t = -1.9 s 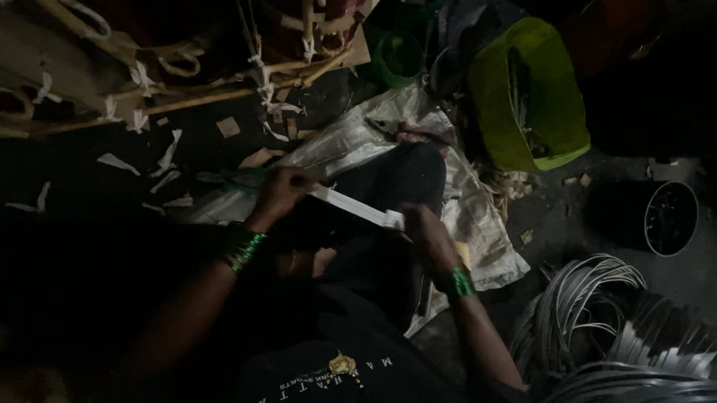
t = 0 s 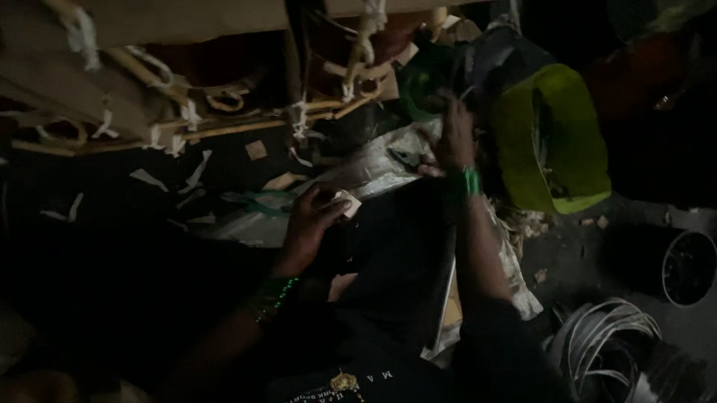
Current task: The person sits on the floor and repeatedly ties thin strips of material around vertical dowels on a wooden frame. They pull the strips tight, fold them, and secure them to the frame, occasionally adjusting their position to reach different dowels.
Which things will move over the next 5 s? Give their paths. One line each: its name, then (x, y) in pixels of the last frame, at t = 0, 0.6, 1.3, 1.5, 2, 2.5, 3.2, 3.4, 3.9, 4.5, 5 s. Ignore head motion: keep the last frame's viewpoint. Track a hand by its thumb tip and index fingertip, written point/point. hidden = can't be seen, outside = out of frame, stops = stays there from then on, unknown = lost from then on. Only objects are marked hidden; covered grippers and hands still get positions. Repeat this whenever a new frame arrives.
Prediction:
white tape roll: (347, 204) (343, 197) (346, 209) (342, 214) (333, 225) (328, 225) (381, 238) (504, 187) hidden hidden hidden
tan paper strip: (453, 307) (453, 307) (453, 307) (453, 307) (453, 307) (453, 307) (453, 307) (453, 307) (453, 307) (459, 302) (403, 249)
left hand: (344, 204)/(341, 195) (343, 206)/(338, 183) (347, 218)/(328, 172) (345, 229)/(327, 177) (338, 239)/(318, 182) (334, 240)/(313, 184) (371, 238)/(372, 199) (381, 248)/(385, 220) (341, 247)/(348, 238) (458, 297)/(493, 254) (350, 226)/(367, 217)
right hand: (415, 131)/(430, 97) (419, 103)/(432, 64) (370, 220)/(362, 194) (370, 230)/(360, 206) (352, 214)/(358, 189) (365, 252)/(357, 236) (390, 250)/(399, 219) (492, 210)/(521, 187) (452, 300)/(462, 265) (458, 265)/(465, 257) (463, 265)/(462, 252)

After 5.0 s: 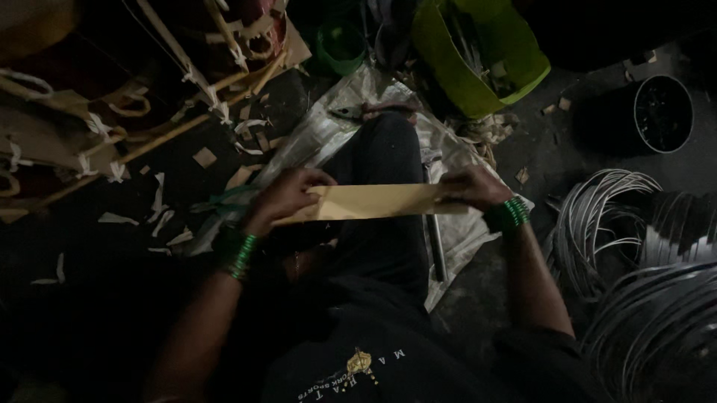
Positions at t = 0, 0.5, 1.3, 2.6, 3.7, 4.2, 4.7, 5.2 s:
tan paper strip: (379, 201) (384, 182) (382, 187) (247, 218) (169, 228) (117, 251) (99, 232) (34, 159)
left hand: (320, 198)/(332, 184) (304, 183)/(307, 175) (309, 190)/(317, 187) (240, 231)/(243, 223) (118, 199)/(114, 174) (62, 227)/(65, 194) (37, 208)/(25, 182) outside
right hand: (440, 195)/(436, 185) (459, 175)/(457, 170) (457, 176)/(453, 173) (343, 74)/(327, 32) (250, 108)/(218, 71) (128, 148)/(77, 142) (77, 167)/(51, 147) (24, 122)/(23, 107)

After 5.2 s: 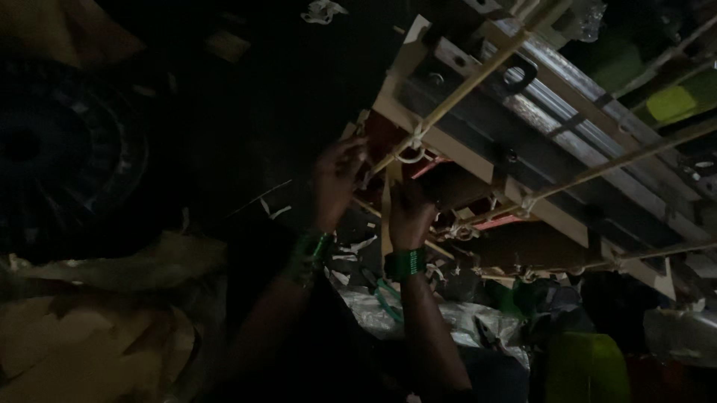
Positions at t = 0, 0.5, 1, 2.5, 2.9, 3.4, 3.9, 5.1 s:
tan paper strip: (389, 207) (404, 182) (412, 186) (350, 212) (309, 153) (399, 205) (334, 228) (334, 104)
left hand: (364, 156)/(363, 142) (383, 161)/(383, 158) (383, 181)/(384, 168) (386, 176)/(387, 162) (391, 170)/(395, 156) (389, 167)/(390, 157) (398, 180)/(401, 170) (391, 167)/(394, 147)
right hand: (396, 186)/(401, 181) (403, 192)/(408, 179) (428, 205)/(431, 190) (419, 182)/(409, 167) (403, 178)/(412, 164) (394, 247)/(400, 245) (355, 200)/(355, 197) (400, 172)/(410, 153)

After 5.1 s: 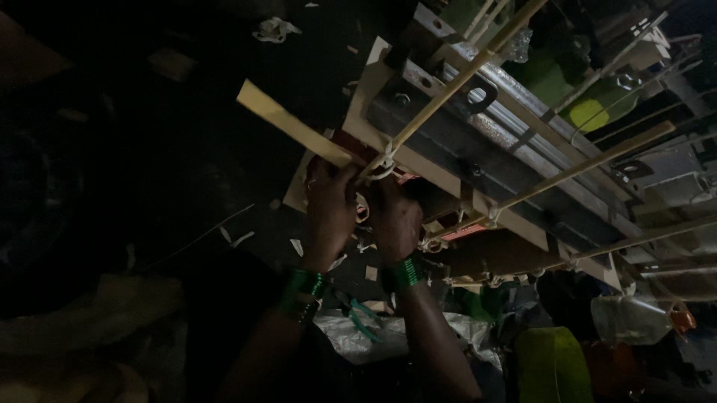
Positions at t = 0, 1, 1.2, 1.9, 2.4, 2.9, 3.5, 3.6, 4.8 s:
tan paper strip: (294, 127) (317, 200) (327, 215) (315, 134) (300, 141) (323, 115) (324, 115) (328, 110) (339, 195)
left hand: (355, 187)/(357, 166) (370, 204)/(372, 196) (360, 196)/(361, 188) (356, 172)/(356, 161) (358, 169)/(357, 158) (364, 168)/(365, 151) (355, 168)/(359, 145) (354, 168)/(360, 141) (368, 199)/(354, 174)
right hand: (365, 191)/(374, 172) (321, 202)/(328, 188) (348, 205)/(351, 185) (369, 192)/(374, 179) (373, 185)/(375, 165) (373, 183)/(383, 159) (374, 177)/(382, 158) (370, 178)/(380, 162) (331, 240)/(328, 230)

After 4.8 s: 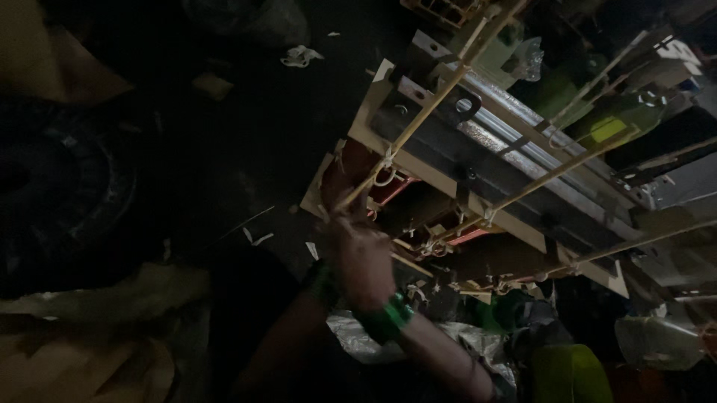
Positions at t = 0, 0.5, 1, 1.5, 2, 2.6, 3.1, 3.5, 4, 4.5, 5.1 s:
tan paper strip: (350, 198) (310, 154) (315, 124) (339, 130) (374, 174) (387, 185) (400, 194) (365, 186) (327, 134) (335, 141) (345, 143)
left hand: (376, 202)/(363, 180) (359, 175)/(361, 172) (360, 174)/(363, 164) (368, 169)/(370, 156) (365, 171)/(368, 152) (369, 171)/(369, 158) (368, 176)/(368, 161) (356, 209)/(360, 194) (360, 167)/(365, 169) (361, 170)/(363, 169) (373, 167)/(375, 164)
right hand: (341, 239)/(339, 230) (372, 184)/(380, 178) (376, 177)/(383, 167) (380, 183)/(386, 164) (373, 183)/(382, 166) (388, 207)/(406, 187) (423, 220)/(425, 209) (348, 212)/(352, 203) (376, 176)/(388, 166) (380, 180)/(382, 164) (373, 181)/(383, 157)

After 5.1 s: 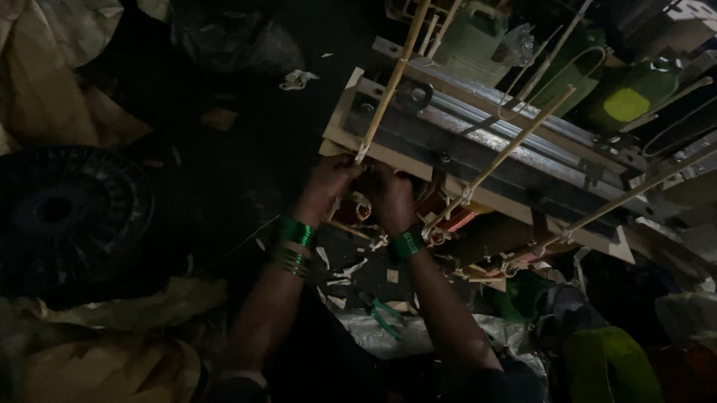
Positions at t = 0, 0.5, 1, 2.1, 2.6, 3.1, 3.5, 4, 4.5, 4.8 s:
tan paper strip: (334, 149) (349, 158) (364, 167) (369, 172) (383, 185) (369, 180) (336, 171) (357, 170) (364, 170) (368, 169)
left hand: (363, 167)/(365, 165) (353, 163)/(355, 153) (356, 166)/(362, 155) (360, 167)/(363, 154) (365, 165)/(367, 160) (358, 169)/(356, 159) (354, 174)/(357, 167) (349, 166)/(350, 162) (363, 165)/(362, 162) (366, 160)/(366, 155)
right hand: (364, 180)/(369, 157) (365, 178)/(373, 159) (368, 181)/(375, 156) (365, 183)/(375, 161) (374, 198)/(392, 177) (367, 189)/(373, 183) (340, 187)/(344, 174) (367, 175)/(363, 165) (367, 177)/(375, 157) (367, 175)/(376, 153)

